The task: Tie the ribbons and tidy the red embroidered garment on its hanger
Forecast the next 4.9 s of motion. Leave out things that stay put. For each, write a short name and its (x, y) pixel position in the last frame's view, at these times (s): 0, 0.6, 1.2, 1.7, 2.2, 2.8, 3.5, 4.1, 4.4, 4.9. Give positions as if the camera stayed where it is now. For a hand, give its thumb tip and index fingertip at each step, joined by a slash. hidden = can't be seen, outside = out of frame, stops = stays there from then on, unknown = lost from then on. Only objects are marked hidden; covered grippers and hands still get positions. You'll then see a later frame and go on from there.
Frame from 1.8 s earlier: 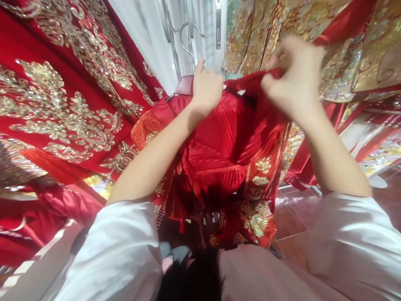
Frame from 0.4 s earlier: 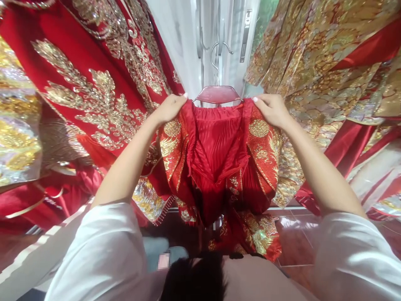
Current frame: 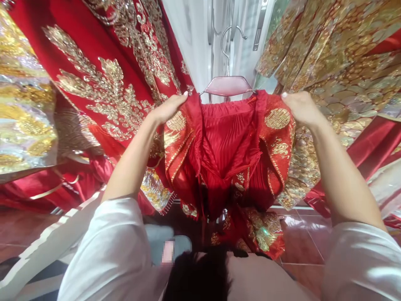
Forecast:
left hand: (188, 96)/(185, 111) (197, 103)/(191, 107) (208, 181)/(207, 186) (215, 188)/(216, 192) (214, 193)/(215, 197) (218, 184)/(211, 175) (215, 178)/(219, 180) (218, 181)/(220, 182) (216, 178)/(217, 183) (231, 172)/(230, 165)
right hand: (276, 98)/(283, 115) (256, 103)/(257, 101) (238, 180)/(234, 181) (214, 186)/(215, 189) (212, 192)/(215, 197) (218, 165)/(223, 173) (216, 163)/(215, 171) (215, 166)/(218, 167) (217, 183)/(220, 190) (221, 187)/(222, 194)

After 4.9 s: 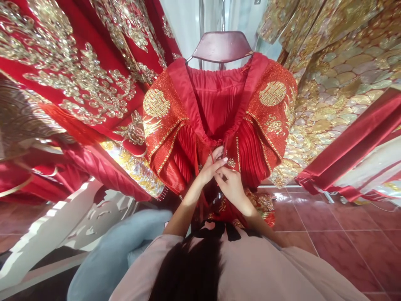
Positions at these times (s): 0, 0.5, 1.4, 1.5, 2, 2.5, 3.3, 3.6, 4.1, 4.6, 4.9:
red pleated skirt with gold embroidery and drawstring: (218, 132) (218, 134) (218, 136) (219, 137) (216, 143) stops
left hand: (226, 156)/(226, 149) (228, 156)/(227, 161) (222, 164)/(221, 171) (220, 161)/(218, 162) (160, 100)/(136, 98) (157, 117)/(158, 116) (214, 109)/(210, 117) (212, 114)/(210, 118) (197, 94)/(196, 98) (192, 92)/(189, 100) (196, 101)/(195, 102)
right hand: (216, 173)/(217, 180) (222, 172)/(221, 178) (227, 152)/(220, 149) (228, 154)/(223, 149) (299, 100)/(297, 95) (253, 91)/(251, 78) (216, 110)/(208, 107) (216, 109)/(213, 113) (240, 91)/(240, 99) (236, 93)/(251, 104) (237, 97)/(245, 105)

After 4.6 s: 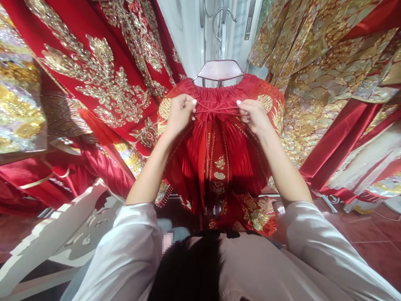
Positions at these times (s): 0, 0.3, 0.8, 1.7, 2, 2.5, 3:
left hand: (197, 102)/(195, 107) (200, 108)/(200, 109) (216, 123)/(221, 127) (193, 111)/(196, 115) (196, 94)/(194, 81) (174, 76)/(167, 92) (182, 69)/(175, 84)
right hand: (233, 102)/(244, 110) (233, 106)/(240, 112) (233, 98)/(239, 104) (240, 106)/(243, 108) (258, 92)/(259, 88) (281, 87)/(271, 101) (256, 78)/(253, 91)

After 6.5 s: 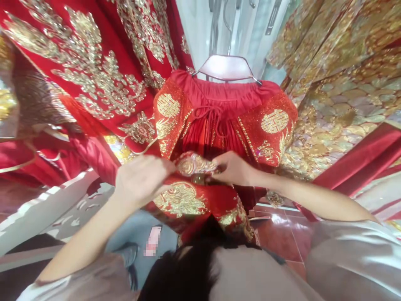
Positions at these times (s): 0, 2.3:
red jacket with gold embroidery: (197, 196) (179, 155)
right hand: (206, 184)/(215, 181) (198, 134)/(200, 136)

